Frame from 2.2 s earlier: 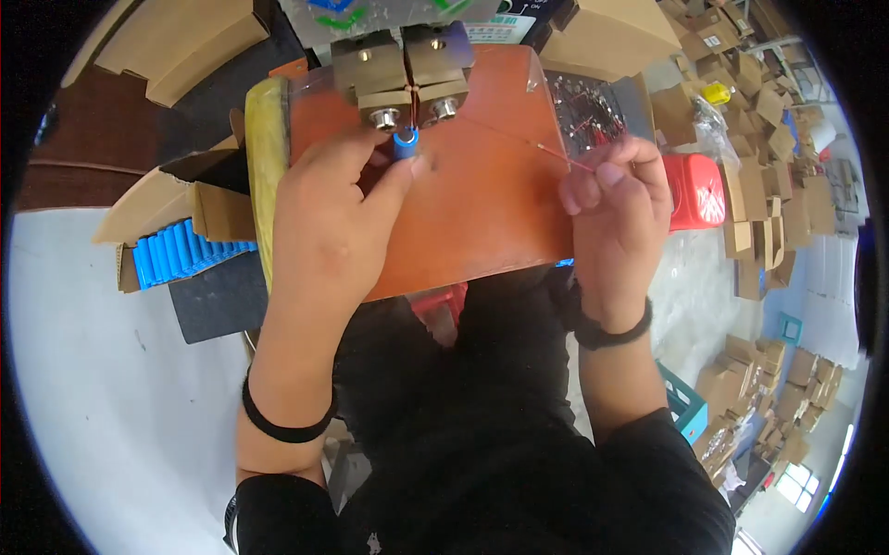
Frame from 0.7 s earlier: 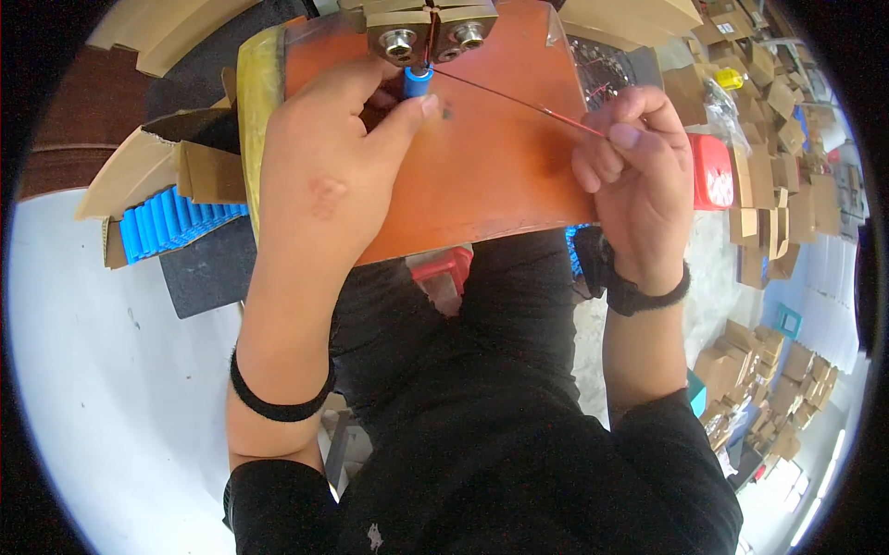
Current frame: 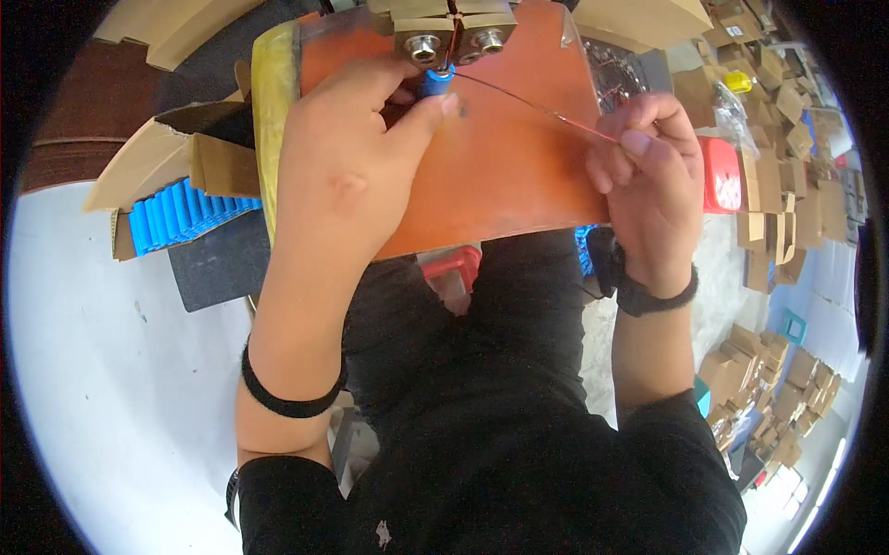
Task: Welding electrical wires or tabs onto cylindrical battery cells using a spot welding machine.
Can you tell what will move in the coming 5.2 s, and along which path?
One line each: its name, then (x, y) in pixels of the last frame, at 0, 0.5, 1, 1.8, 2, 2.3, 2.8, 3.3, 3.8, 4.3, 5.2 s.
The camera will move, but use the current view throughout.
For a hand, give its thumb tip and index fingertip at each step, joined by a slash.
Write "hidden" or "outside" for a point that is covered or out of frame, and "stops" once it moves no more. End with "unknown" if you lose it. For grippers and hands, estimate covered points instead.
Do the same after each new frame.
blue cylindrical battery cell: (436, 85) (431, 136) (434, 88) (439, 92) (521, 150) (660, 263) hidden hidden hidden hidden hidden
thin red and black wire lead: (539, 107) (517, 91) (498, 70) (498, 82) (559, 119) (673, 253) hidden hidden hidden hidden hidden
blue cylindrical battery cell: hidden hidden hidden hidden hidden hidden hidden (194, 298) (441, 170) (454, 153) (457, 124)
thin red and black wire lead: hidden hidden hidden hidden hidden hidden hidden hidden hidden (690, 92) (677, 77)
left hand: (449, 102)/(427, 73) (448, 157)/(438, 110) (445, 109)/(417, 102) (455, 118)/(428, 100) (450, 183)/(433, 142) (181, 232)/(165, 220) (251, 217)/(239, 196) (199, 298)/(184, 269) (425, 185)/(433, 149) (446, 167)/(441, 136) (466, 150)/(450, 116)
right hand: (629, 133)/(637, 115) (590, 133)/(598, 95) (546, 79)/(547, 49) (546, 93)/(543, 57) (641, 161)/(643, 119) (692, 247)/(694, 236) (623, 247)/(631, 230) (654, 223)/(659, 216) (626, 132)/(635, 130) (717, 111)/(721, 108) (718, 103)/(716, 90)

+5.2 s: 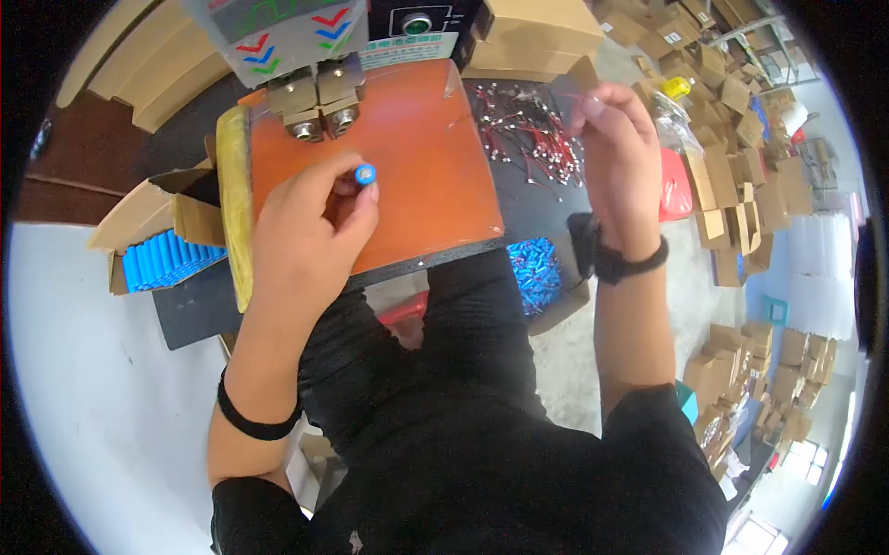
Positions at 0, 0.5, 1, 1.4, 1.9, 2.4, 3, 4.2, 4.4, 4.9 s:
blue cylindrical battery cell: (364, 176) (351, 155) (347, 157) (349, 158) (347, 145) (347, 144) (342, 177) (353, 144) (377, 178) hidden
thin red and black wire lead: (553, 94) (426, 111) (423, 107) (431, 111) (427, 104) (430, 112) (393, 125) (393, 117) (427, 139) hidden
left hand: (373, 196)/(359, 171) (358, 172)/(339, 152) (342, 172)/(328, 153) (353, 174)/(335, 154) (355, 164)/(331, 149) (354, 164)/(332, 147) (352, 194)/(344, 166) (358, 163)/(340, 155) (369, 209)/(359, 174) (209, 258)/(204, 243)
right hand: (596, 106)/(592, 94) (507, 117)/(507, 104) (499, 116)/(501, 103) (510, 118)/(509, 104) (510, 113)/(506, 101) (510, 117)/(507, 107) (453, 128)/(454, 112) (432, 115)/(425, 106) (461, 149)/(461, 140) (592, 252)/(592, 249)

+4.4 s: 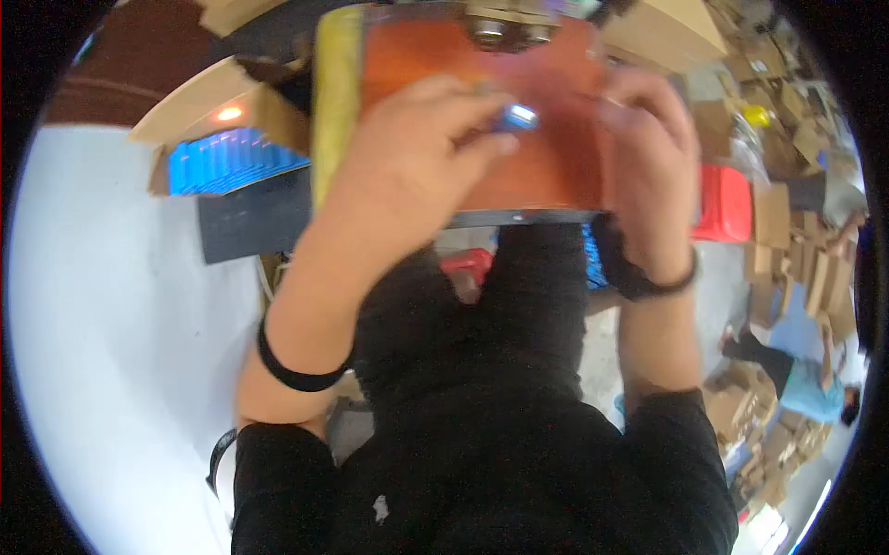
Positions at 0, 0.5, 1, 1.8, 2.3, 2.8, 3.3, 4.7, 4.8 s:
blue cylindrical battery cell: hidden hidden hidden (395, 118) (465, 97) (442, 113) (484, 83) (485, 74) (485, 74)
thin red and black wire lead: hidden hidden hidden (686, 117) (568, 101) (571, 110) (579, 99) (571, 91) (572, 91)
left hand: (500, 148)/(494, 109) (277, 168)/(276, 150) (255, 165)/(254, 147) (396, 116)/(395, 98) (487, 114)/(473, 87) (451, 118)/(442, 98) (487, 105)/(467, 87) (484, 96)/(469, 71) (484, 96)/(469, 71)
right hand: (616, 117)/(617, 108) (665, 253)/(665, 250) (667, 247)/(671, 238) (690, 137)/(695, 132) (646, 138)/(655, 117) (648, 149)/(661, 136) (650, 144)/(667, 131) (651, 141)/(661, 123) (650, 141)/(660, 122)

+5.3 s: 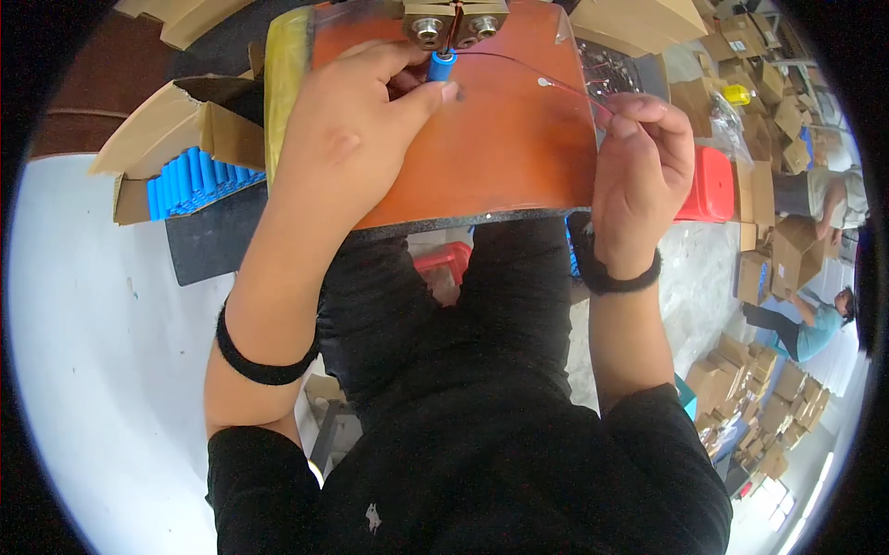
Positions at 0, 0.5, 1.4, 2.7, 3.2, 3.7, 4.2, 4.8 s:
blue cylindrical battery cell: (440, 67) (432, 114) (441, 62) hidden hidden hidden hidden hidden
thin red and black wire lead: (535, 72) (519, 78) (493, 50) hidden hidden hidden hidden hidden
left hand: (441, 92)/(424, 67) (447, 154)/(442, 102) (441, 85)/(421, 68) (158, 355)/(178, 329) (117, 356)/(127, 320) (155, 314)/(181, 279) (221, 249)/(245, 223) (511, 254)/(501, 192)
right hand: (624, 124)/(631, 104) (603, 117)/(611, 97) (551, 63)/(546, 39) (665, 269)/(664, 267) (627, 273)/(630, 267) (662, 205)/(664, 192) (638, 165)/(645, 162) (641, 224)/(646, 216)

